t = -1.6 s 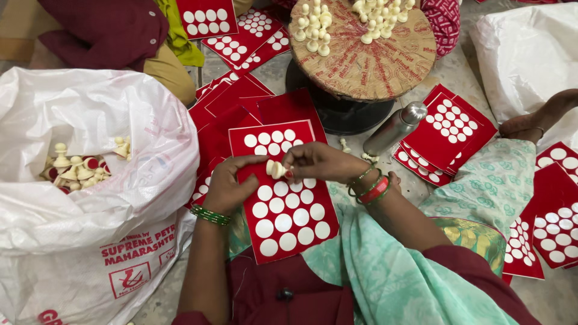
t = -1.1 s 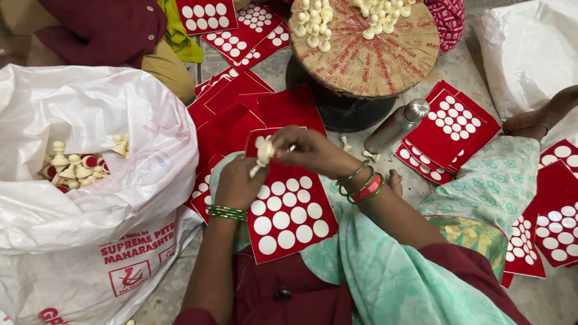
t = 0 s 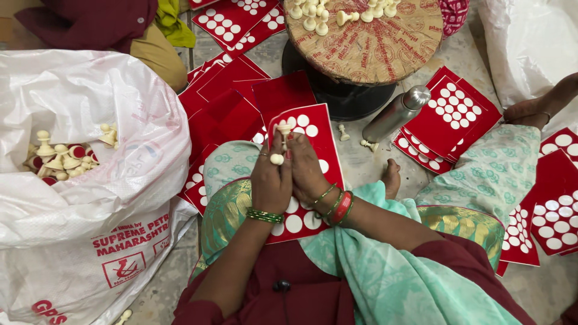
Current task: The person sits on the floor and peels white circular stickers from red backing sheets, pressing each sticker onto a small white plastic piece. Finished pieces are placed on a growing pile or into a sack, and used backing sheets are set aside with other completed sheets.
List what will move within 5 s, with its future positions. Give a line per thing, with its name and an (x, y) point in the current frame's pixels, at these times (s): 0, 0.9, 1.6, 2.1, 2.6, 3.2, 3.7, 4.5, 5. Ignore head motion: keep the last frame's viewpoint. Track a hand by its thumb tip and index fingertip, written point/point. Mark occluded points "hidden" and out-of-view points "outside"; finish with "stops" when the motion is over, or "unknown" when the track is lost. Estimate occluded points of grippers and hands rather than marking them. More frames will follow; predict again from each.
red sticker sheet with white circles: (303, 172) (303, 172) (281, 170) (288, 156) (287, 165) (290, 174) (296, 175) (303, 182) (310, 179)
cream chess pawn: (276, 156) (249, 158) (216, 162) (208, 162) (211, 163) (229, 174) (236, 174) (241, 169) (246, 166)
cream chess pawn: (284, 134) (266, 141) (225, 149) (224, 170) (231, 172) (249, 185) (255, 185) (260, 179) (265, 177)
round red sticker: hidden hidden hidden hidden hidden hidden hidden (296, 144) (266, 179)
left hand: (288, 155)/(276, 128) (265, 150)/(272, 159) (240, 148)/(248, 153) (247, 153)/(234, 166) (251, 152)/(240, 163) (264, 160)/(247, 174) (271, 164)/(257, 173) (275, 165)/(257, 173) (278, 164)/(266, 167)
right hand: (291, 137)/(284, 141) (276, 152)/(274, 148) (306, 128)/(319, 104) (321, 120)/(330, 102) (293, 146)/(306, 116) (275, 171)/(269, 145) (280, 171)/(275, 155) (303, 149)/(303, 142) (274, 184)/(274, 179)

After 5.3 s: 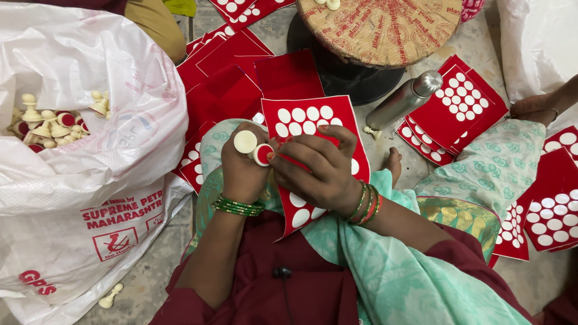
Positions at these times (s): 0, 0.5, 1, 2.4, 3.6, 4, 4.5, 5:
red sticker sheet with white circles: (312, 158) (312, 158) (321, 161) (311, 142) (315, 151) (344, 162) (344, 166) (331, 152)
cream chess pawn: (245, 142) (264, 154) (242, 152) (240, 146) (243, 163) (263, 151) (267, 153) (255, 144)
cream chess pawn: (264, 154) (279, 165) (257, 170) (259, 158) (262, 175) (276, 167) (280, 170) (269, 159)
round red sticker: (266, 154) (280, 164) (257, 170) (260, 158) (263, 175) (277, 168) (280, 170) (269, 159)
left hand: (277, 142)/(264, 143) (289, 153)/(277, 148) (283, 150)/(262, 160) (282, 146)/(261, 158) (285, 165)/(264, 165) (318, 155)/(301, 155) (302, 159)/(286, 164) (295, 153)/(277, 164)
right hand: (273, 165)/(270, 157) (277, 172)/(284, 161) (332, 105)/(332, 100) (306, 153)/(312, 123) (298, 167)/(296, 150) (329, 169)/(325, 157) (332, 170)/(329, 159) (362, 133)/(400, 102)

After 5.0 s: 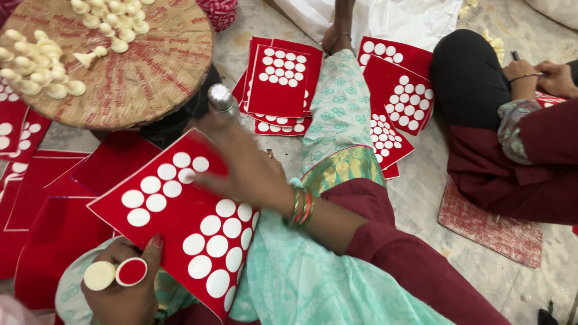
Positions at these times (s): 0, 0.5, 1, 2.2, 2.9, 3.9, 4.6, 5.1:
red sticker sheet with white circles: (183, 217) (147, 203) (149, 206) (161, 208) (172, 245) (173, 229) (180, 212) (180, 212)
cream chess pawn: (99, 275) (51, 294) (67, 285) (112, 265) (124, 266) (143, 257) (175, 243) (177, 240)
cream chess pawn: (131, 272) (87, 284) (99, 272) (144, 257) (153, 259) (169, 254) (192, 245) (198, 244)
round red sticker: (132, 272) (87, 284) (99, 272) (144, 257) (154, 259) (170, 253) hidden hidden
round red sticker: hidden hidden hidden hidden hidden (182, 226) (168, 246) (173, 241)
left hand: (158, 240)/(145, 268) (121, 244)/(103, 264) (124, 240)/(105, 259) (159, 234)/(144, 259) (170, 240)/(159, 255) (181, 235)/(170, 248) (196, 232)/(179, 237) (196, 230)/(182, 234)
right hand: (194, 181)/(199, 133) (212, 161)/(213, 154) (222, 198)/(206, 180) (184, 231)/(162, 200) (187, 239)/(159, 227) (194, 223)/(188, 216) (180, 250)/(183, 247) (184, 259)/(180, 249)

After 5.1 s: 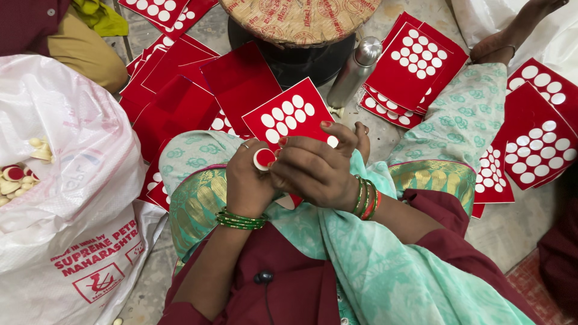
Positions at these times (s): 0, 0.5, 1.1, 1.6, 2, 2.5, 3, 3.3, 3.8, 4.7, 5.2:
red sticker sheet with white circles: (294, 134) (294, 134) (294, 134) (294, 134) (298, 140) (299, 128) (286, 131) (267, 129) (239, 111) (236, 103) (259, 126)
cream chess pawn: (264, 160) (268, 165) (278, 174) (268, 170) (244, 175) (19, 170) hidden hidden hidden hidden hidden
cream chess pawn: (277, 173) (281, 175) (291, 184) (283, 178) (261, 187) (51, 166) hidden hidden hidden hidden hidden
cream chess pawn: hidden hidden hidden hidden hidden hidden hidden hidden hidden outside (237, 87)
round red sticker: hidden hidden (292, 184) (285, 179) (262, 187) hidden hidden hidden hidden hidden hidden
round red sticker: (266, 158) (269, 165) (279, 174) (268, 170) (244, 175) hidden hidden hidden hidden hidden hidden
left hand: (282, 160)/(270, 157) (284, 164)/(275, 153) (292, 176)/(285, 155) (288, 173)/(283, 156) (277, 166)/(254, 175) (28, 142)/(37, 139) (267, 141)/(233, 112) (259, 136)/(222, 109) (238, 122)/(200, 107) (236, 115)/(211, 97) (241, 131)/(246, 119)
right hand: (273, 177)/(276, 167) (284, 171)/(275, 157) (270, 162)/(271, 166) (274, 200)/(258, 165) (316, 112)/(327, 88) (327, 107)/(327, 99) (320, 104)/(320, 96) (306, 80)/(314, 69) outside outside (248, 87)/(242, 75)

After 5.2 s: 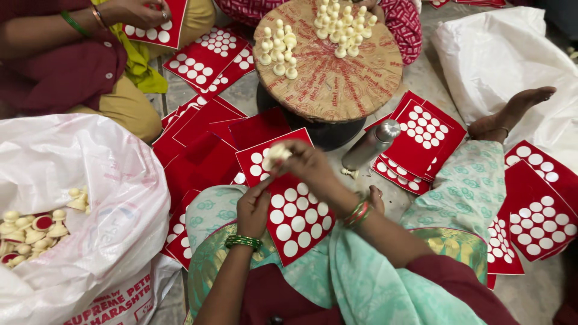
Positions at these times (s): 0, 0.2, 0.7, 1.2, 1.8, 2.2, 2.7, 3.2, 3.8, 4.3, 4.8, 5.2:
red sticker sheet with white circles: (289, 194) (294, 203) (294, 203) (294, 203) (294, 203) (294, 203) (297, 201) (289, 208) (291, 233) (299, 247) (310, 231) (320, 234)
cream chess pawn: (273, 158) (254, 194) (256, 209) (244, 201) (262, 208) (265, 214) (248, 227) (233, 236) (244, 242) (256, 249) (258, 243) (264, 245)
cream chess pawn: (281, 153) (261, 192) (267, 199) (265, 209) (280, 196) (277, 201) (260, 210) (244, 217) (257, 224) (270, 231) (274, 227) (278, 228)
round red sticker: hidden hidden hidden hidden hidden hidden hidden hidden hidden (292, 218) (323, 206) (290, 237)
left hand: (265, 193)/(271, 182) (251, 203)/(263, 194) (245, 208)/(257, 203) (246, 198)/(267, 187) (277, 207)/(281, 198) (281, 216)/(285, 214) (275, 217)/(278, 217) (270, 216)/(263, 216) (278, 223)/(269, 226) (287, 228)/(274, 232) (292, 228)/(279, 226) (289, 236)/(283, 226)
right hand: (283, 159)/(277, 147) (260, 197)/(253, 186) (269, 205)/(261, 197) (273, 214)/(263, 205) (286, 206)/(282, 188) (290, 214)/(280, 200) (331, 168)/(339, 146) (319, 185)/(321, 166) (292, 236)/(290, 208) (300, 224)/(295, 215) (323, 209)/(327, 205) (292, 242)/(302, 246)

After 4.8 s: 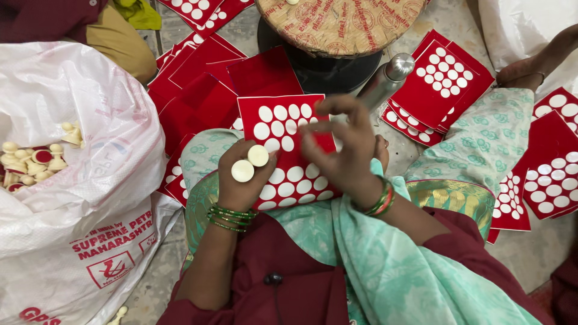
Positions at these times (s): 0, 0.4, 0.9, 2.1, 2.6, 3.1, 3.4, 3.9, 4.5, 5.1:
red sticker sheet with white circles: (289, 153) (297, 154) (297, 154) (297, 154) (297, 154) (297, 154) (308, 180) (295, 151) (313, 145) (301, 166)
cream chess pawn: (242, 171) (249, 173) (251, 175) (246, 176) (259, 191) (258, 190) (250, 190) (227, 183) (264, 188) (245, 183)
cream chess pawn: (258, 155) (264, 158) (266, 159) (260, 159) (277, 181) (277, 180) (269, 181) (240, 165) (279, 171) (262, 168)
round red sticker: (304, 129) (267, 157) (270, 157) (262, 159) (278, 180) (279, 180) (270, 181) (241, 164) (282, 171) (264, 168)
left hand: (277, 158)/(264, 156) (274, 166)/(268, 155) (278, 166)/(272, 156) (276, 167)/(269, 154) (290, 184)/(281, 174) (289, 186)/(279, 176) (286, 182)/(279, 173) (262, 153)/(246, 161) (298, 170)/(271, 169) (289, 184)/(278, 171)
right hand: (305, 133)/(308, 127) (270, 163)/(278, 164) (276, 164)/(284, 162) (280, 175)/(271, 163) (278, 188)/(271, 175) (275, 195)/(269, 177) (291, 194)/(272, 161) (325, 124)/(330, 90) (319, 123)/(315, 84) (291, 131)/(286, 120)

